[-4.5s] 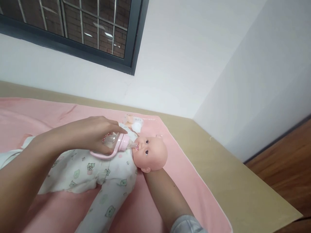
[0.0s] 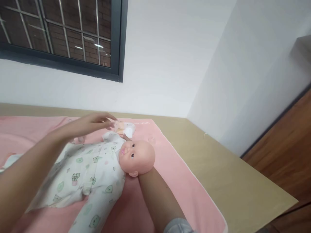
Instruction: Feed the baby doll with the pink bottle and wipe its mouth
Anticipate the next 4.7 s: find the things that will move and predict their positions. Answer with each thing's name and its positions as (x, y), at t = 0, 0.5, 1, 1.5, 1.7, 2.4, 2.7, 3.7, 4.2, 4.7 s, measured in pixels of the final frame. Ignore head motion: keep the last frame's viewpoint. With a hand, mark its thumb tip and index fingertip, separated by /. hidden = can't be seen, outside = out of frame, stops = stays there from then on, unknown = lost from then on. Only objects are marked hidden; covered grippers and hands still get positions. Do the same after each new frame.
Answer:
baby doll in white printed onesie: (87, 170) (91, 175) (95, 171) (91, 173) stops
white folded wipe: (129, 131) (129, 131) (129, 131) (129, 131) (129, 131) (129, 131) (129, 131) (118, 152) stops
left hand: (115, 124)/(115, 121) (149, 140)/(145, 151) (153, 142)/(150, 150) (142, 133)/(140, 135) (128, 123)/(127, 125) (112, 127)/(114, 127) (115, 130)/(115, 128) (124, 153)/(125, 151) (126, 156)/(126, 157) (123, 154)/(126, 155)
right hand: (108, 151)/(109, 147) (147, 168)/(136, 173) unknown

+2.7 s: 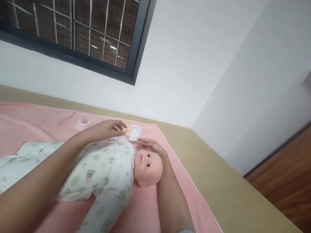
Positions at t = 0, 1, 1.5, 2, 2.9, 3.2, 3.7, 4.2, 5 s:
white folded wipe: (134, 135) (129, 155) (131, 159) (131, 157) (136, 149) (137, 149) (137, 156) (137, 155) (132, 156)
left hand: (127, 133)/(126, 130) (134, 157)/(134, 155) (136, 160)/(135, 161) (133, 158)/(135, 159) (136, 152)/(140, 154) (138, 151)/(141, 153) (140, 156)/(144, 158) (140, 155)/(144, 157) (137, 159)/(137, 160)
right hand: (142, 144)/(138, 140) (152, 136)/(145, 132) (146, 143)/(141, 140) stops

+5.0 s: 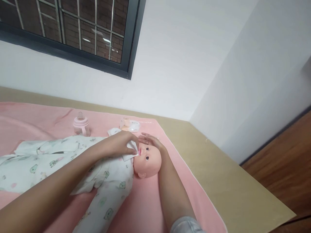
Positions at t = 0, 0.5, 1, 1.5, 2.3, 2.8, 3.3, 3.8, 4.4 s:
white folded wipe: (131, 150) (132, 150) (133, 147) (134, 144) (138, 147) (140, 148) (141, 145) (129, 136) (129, 128)
left hand: (135, 153)/(136, 154) (135, 152)/(136, 153) (135, 149)/(135, 151) (135, 146)/(136, 148) (140, 147)/(141, 148) (141, 149)/(142, 152) (140, 147)/(142, 150) (133, 136)/(134, 129) (127, 124)/(122, 115)
right hand: (145, 136)/(142, 134) (145, 136)/(142, 134) (145, 136)/(143, 134) (145, 136)/(142, 134) (145, 136)/(142, 134) (145, 136)/(142, 134) (145, 136)/(142, 134) (149, 130)/(144, 130) (144, 126)/(139, 126)

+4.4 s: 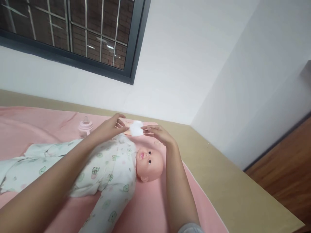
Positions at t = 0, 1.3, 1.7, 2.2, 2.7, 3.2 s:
pink baby bottle: (86, 127) (86, 127) (89, 128) (91, 120) (122, 126) (125, 128)
clear bottle cap: (157, 143) (157, 143) (156, 142) (155, 134) (150, 114) (133, 119)
right hand: (146, 130)/(142, 130) (167, 133)/(165, 131) (155, 141)/(156, 137) unknown

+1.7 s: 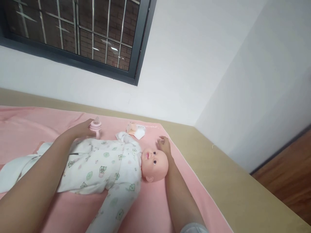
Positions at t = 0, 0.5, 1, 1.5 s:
pink baby bottle: (96, 127) (98, 120) (129, 127) (132, 128)
clear bottle cap: (160, 142) (160, 135) (158, 115) (141, 120)
left hand: (96, 133)/(96, 127) (100, 125)/(99, 116) (130, 133)/(132, 121) (136, 136)/(136, 121)

